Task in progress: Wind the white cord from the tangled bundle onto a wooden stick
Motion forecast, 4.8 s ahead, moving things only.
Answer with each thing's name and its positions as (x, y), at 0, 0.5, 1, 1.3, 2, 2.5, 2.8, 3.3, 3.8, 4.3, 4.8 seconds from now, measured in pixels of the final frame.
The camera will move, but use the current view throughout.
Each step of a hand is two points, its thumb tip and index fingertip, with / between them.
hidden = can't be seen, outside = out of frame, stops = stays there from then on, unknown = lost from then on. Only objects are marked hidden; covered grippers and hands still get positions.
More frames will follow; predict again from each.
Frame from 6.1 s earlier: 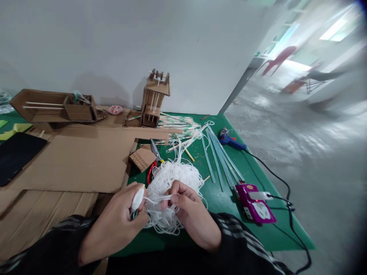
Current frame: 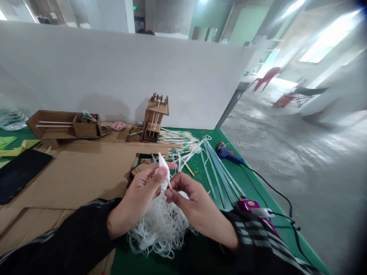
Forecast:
wooden stick wound with white cord: (166, 175) (169, 172) (166, 179) (165, 181) (164, 182) (163, 184) (161, 185) stops
left hand: (165, 165)/(174, 169) (159, 175)/(165, 181) (158, 176)/(162, 172) (158, 178)/(163, 175) (161, 181)/(165, 175) (162, 184)/(167, 183) (165, 186)/(167, 185) (167, 187)/(167, 185) stops
right hand: (166, 189)/(172, 194) (179, 179)/(179, 184) (176, 185)/(177, 187) (176, 186)/(173, 188) (179, 186)/(175, 190) (175, 188)/(174, 188) (176, 188)/(173, 190) (176, 190)/(175, 189) (178, 189)/(174, 193) (176, 190)/(175, 190) (176, 190)/(173, 190)

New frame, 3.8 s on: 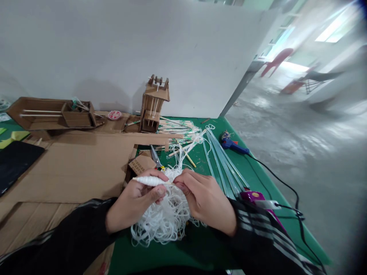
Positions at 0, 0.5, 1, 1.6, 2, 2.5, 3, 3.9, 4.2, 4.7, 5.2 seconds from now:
wooden stick wound with white cord: (159, 183) (160, 182) (160, 182) (160, 181) (160, 182) (158, 182) (159, 183) (160, 188) (170, 170) (167, 164) (162, 164)
left hand: (167, 185)/(166, 182) (167, 184)/(167, 182) (166, 185)/(166, 182) (166, 183)/(166, 181) (165, 183)/(165, 181) (162, 188)/(162, 181) (161, 191)/(157, 181) (160, 194)/(161, 187) (156, 179)/(156, 184) stops
right hand: (180, 184)/(174, 189) (178, 185)/(176, 185) (177, 186)/(174, 185) (177, 185)/(175, 184) (176, 187)/(176, 184) (179, 184)/(175, 187) (179, 182)/(178, 187) (172, 187)/(173, 191) (174, 193)/(173, 189) (165, 188)/(169, 194) (170, 188)/(170, 186)

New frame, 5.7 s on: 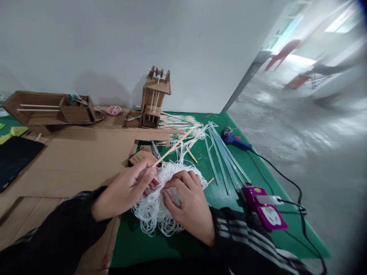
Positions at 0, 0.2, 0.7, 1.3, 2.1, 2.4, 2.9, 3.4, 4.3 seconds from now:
wooden stick wound with white cord: (161, 158) (161, 158) (159, 157) (159, 155) (150, 158) (152, 159) (145, 157) (150, 158) (148, 159)
left hand: (155, 170)/(154, 179) (155, 170)/(155, 178) (155, 169)/(154, 178) (155, 169)/(156, 177) (158, 170)/(155, 182) (168, 183)/(159, 182) (166, 181)/(148, 179) (161, 183)/(153, 182) (168, 186)/(155, 181)
right hand: (166, 189)/(166, 189) (167, 188)/(165, 186) (170, 189)/(169, 189) (170, 185)/(170, 183) (171, 185)/(169, 179) (170, 187)/(167, 181) (168, 189)/(169, 187) (173, 186)/(174, 187) (172, 191)/(171, 187)

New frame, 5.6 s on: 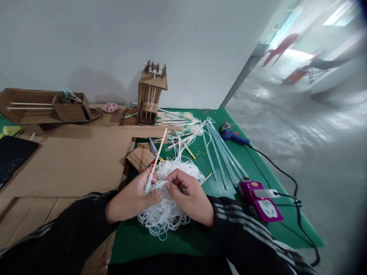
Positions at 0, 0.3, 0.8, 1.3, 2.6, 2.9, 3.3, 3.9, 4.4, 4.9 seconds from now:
wooden stick wound with white cord: (156, 161) (155, 159) (155, 159) (161, 163) (159, 161) (163, 166) (160, 169) (164, 164) (161, 172) (161, 166)
left hand: (164, 193)/(155, 184) (156, 185)/(154, 183) (155, 186)/(154, 182) (155, 187)/(155, 185) (155, 186)/(158, 177) (156, 187)/(159, 173) (157, 179)/(168, 175) (156, 176)/(161, 182) (156, 175)/(162, 181) (150, 171)/(158, 176)
right hand: (166, 184)/(169, 187) (167, 188)/(165, 181) (169, 187)/(161, 186) (165, 193)/(157, 196) (165, 185)/(158, 186) (169, 180)/(160, 182) (159, 187)/(161, 178) (163, 187)/(160, 179) (163, 191)/(160, 181) (164, 183)/(162, 184)

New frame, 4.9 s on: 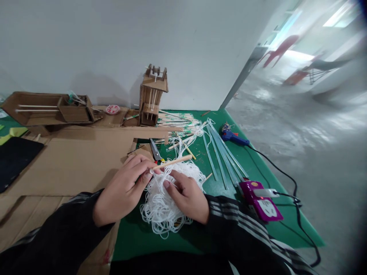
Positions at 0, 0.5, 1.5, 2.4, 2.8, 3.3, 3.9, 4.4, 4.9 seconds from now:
wooden stick wound with white cord: (162, 165) (161, 157) (159, 154) (137, 158) (144, 157) (148, 161) (152, 174) (181, 179) (215, 154)
tangled bundle of white cord: (166, 199) (167, 198) (167, 198) (167, 199) (167, 199) (170, 198) (172, 195) (169, 193) (173, 195)
left hand: (152, 169)/(159, 174) (154, 168)/(161, 167) (149, 166)/(154, 168) (150, 166)/(154, 166) (158, 168)/(160, 168) (172, 191)/(163, 169) (143, 180)/(139, 188) (113, 164)/(113, 194) (136, 188)/(139, 168)
right hand: (165, 181)/(164, 183) (168, 179)/(163, 183) (165, 182)/(162, 186) (165, 184)/(164, 183) (166, 185)/(168, 184) (169, 180)/(173, 188) (175, 186)/(174, 182) (204, 189)/(200, 187) (227, 183)/(219, 181)

